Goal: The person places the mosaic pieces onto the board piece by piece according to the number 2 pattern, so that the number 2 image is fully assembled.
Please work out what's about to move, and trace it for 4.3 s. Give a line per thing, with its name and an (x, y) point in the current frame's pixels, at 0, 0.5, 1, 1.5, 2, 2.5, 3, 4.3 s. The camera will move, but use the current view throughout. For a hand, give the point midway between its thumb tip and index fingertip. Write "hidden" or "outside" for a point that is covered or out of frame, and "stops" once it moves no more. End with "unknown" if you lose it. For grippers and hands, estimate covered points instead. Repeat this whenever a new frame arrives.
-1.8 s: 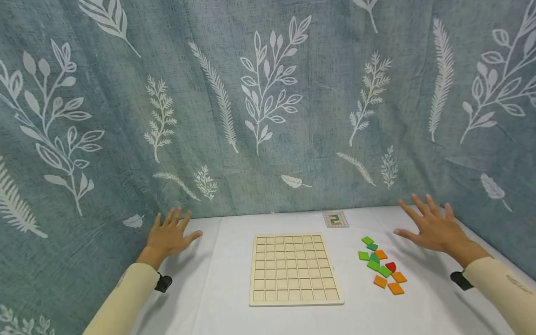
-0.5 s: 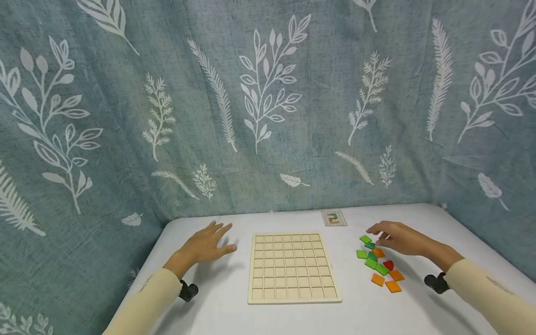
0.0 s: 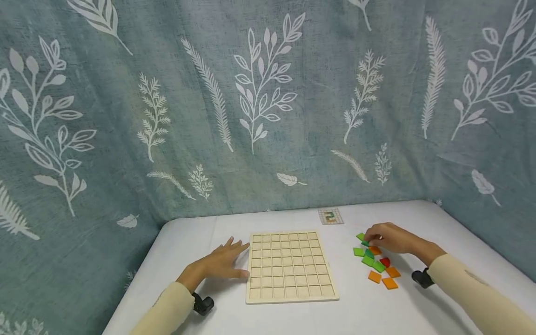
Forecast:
dark green quarter-circle mosaic tile: (366, 244) (366, 244) (364, 243) (364, 241) (364, 239) (362, 237) (356, 239) (327, 236)
right hand: (368, 241) (368, 243) (365, 243) (362, 243) (362, 240) (359, 238) (355, 237) (329, 233)

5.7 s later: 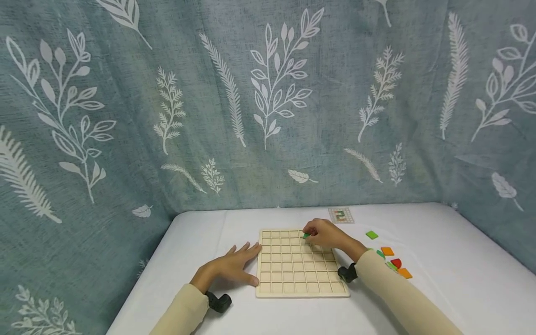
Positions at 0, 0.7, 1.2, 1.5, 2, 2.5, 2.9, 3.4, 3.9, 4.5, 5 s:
right hand: (309, 234) (305, 237) (306, 237) (305, 238) (307, 238) (309, 240) (309, 239) (323, 228) (352, 223) (370, 228) (374, 232)

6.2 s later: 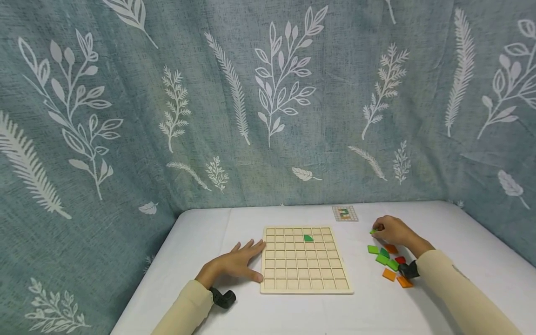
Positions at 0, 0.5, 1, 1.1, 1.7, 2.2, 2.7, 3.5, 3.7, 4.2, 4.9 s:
light green square mosaic tile: (374, 232) (374, 231) (376, 231) (375, 231) (368, 225) (355, 224) (339, 224) (315, 228) (309, 230) (303, 231) (298, 234)
right hand: (375, 232) (375, 231) (377, 232) (377, 231) (368, 225) (355, 223) (339, 223) (317, 226) (312, 228) (306, 228) (302, 233)

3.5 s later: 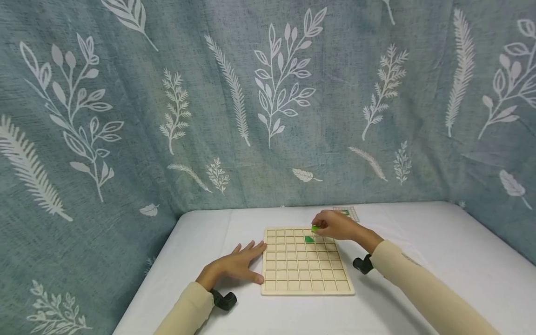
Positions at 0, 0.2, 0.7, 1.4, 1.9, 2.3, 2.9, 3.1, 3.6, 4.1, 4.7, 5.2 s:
light green square mosaic tile: (316, 229) (309, 231) (304, 232) (299, 235) (299, 238) stops
right hand: (318, 227) (313, 229) (307, 230) (303, 234) (302, 236) (302, 238) (302, 237) (302, 237) (301, 238) (305, 232) (338, 232) (374, 232)

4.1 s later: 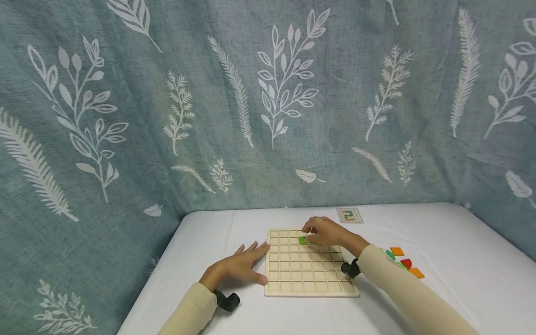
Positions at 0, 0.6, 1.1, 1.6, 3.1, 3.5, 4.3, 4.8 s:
orange square mosaic tile: (397, 251) (397, 251) (397, 251) (397, 251) (397, 252) (397, 250) (393, 243) (382, 241)
right hand: (308, 233) (341, 233) (378, 233) (398, 237) (399, 250) (399, 249) (394, 242) (384, 239)

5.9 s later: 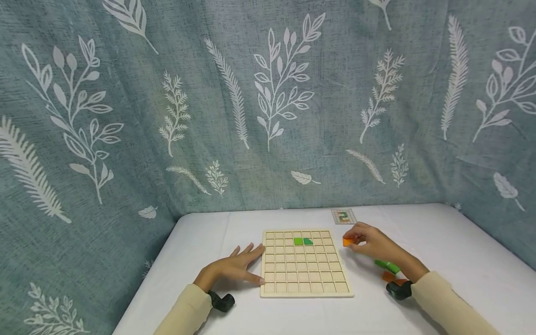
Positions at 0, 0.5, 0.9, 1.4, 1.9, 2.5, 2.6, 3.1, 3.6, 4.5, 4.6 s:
orange square mosaic tile: (348, 242) (331, 239) (317, 236) (303, 233) (296, 234) (290, 236) (289, 237) (290, 240) stops
right hand: (350, 240) (334, 237) (321, 234) (307, 232) (299, 233) (293, 236) stops

